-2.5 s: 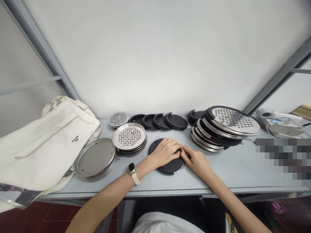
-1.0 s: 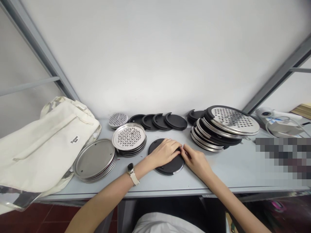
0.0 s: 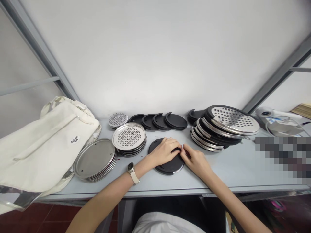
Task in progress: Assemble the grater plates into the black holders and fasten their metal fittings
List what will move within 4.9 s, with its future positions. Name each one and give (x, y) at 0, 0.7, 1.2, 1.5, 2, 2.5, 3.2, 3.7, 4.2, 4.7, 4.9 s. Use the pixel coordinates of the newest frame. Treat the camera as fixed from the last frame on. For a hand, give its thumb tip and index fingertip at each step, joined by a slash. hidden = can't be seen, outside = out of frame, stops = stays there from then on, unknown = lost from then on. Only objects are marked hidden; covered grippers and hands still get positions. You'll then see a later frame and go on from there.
left hand: (181, 151)/(182, 150) (181, 151)/(183, 150) (180, 150)/(183, 149) (180, 150)/(185, 146) (180, 151)/(185, 146) (180, 150)/(185, 147) (179, 150)/(184, 148) (179, 150)/(183, 146) (177, 151)/(182, 142) (178, 150)/(181, 143) (178, 150)/(180, 145)

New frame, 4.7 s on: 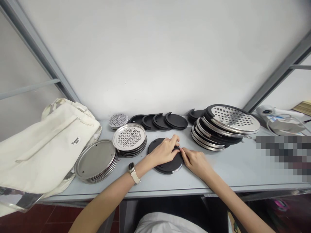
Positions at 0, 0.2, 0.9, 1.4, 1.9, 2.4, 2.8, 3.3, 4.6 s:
left hand: (178, 150)/(181, 143) (179, 150)/(181, 145) (178, 150)/(180, 147) (178, 150)/(181, 147) (177, 151)/(182, 148) (176, 147)/(180, 146) (179, 151)/(182, 148) stops

